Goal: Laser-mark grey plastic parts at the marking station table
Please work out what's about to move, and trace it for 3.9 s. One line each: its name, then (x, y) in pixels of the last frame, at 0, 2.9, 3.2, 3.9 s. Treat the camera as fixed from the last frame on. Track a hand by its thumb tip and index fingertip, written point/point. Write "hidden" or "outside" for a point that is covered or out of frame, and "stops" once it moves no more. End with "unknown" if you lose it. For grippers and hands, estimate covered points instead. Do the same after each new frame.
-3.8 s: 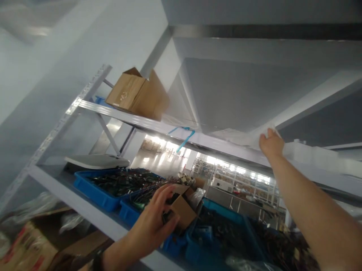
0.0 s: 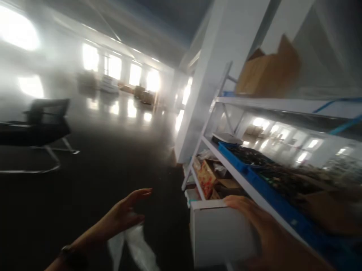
small white cardboard box: (221, 232) outside outside outside
bubble wrap bag: (132, 247) outside outside outside
left hand: (149, 212)/(154, 189) outside outside outside
right hand: (251, 269)/(234, 206) outside outside outside

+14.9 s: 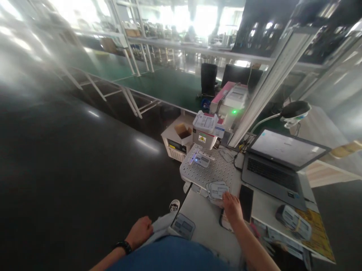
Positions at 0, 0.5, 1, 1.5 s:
bubble wrap bag: (160, 227) (165, 216) (168, 212) (176, 180)
left hand: (156, 226)/(151, 228) (160, 213)/(157, 216) (165, 207)/(163, 204) (201, 176)/(203, 169)
right hand: (227, 201)/(223, 195) (228, 196)/(225, 197) (228, 197)/(225, 196) (219, 176)/(217, 170)

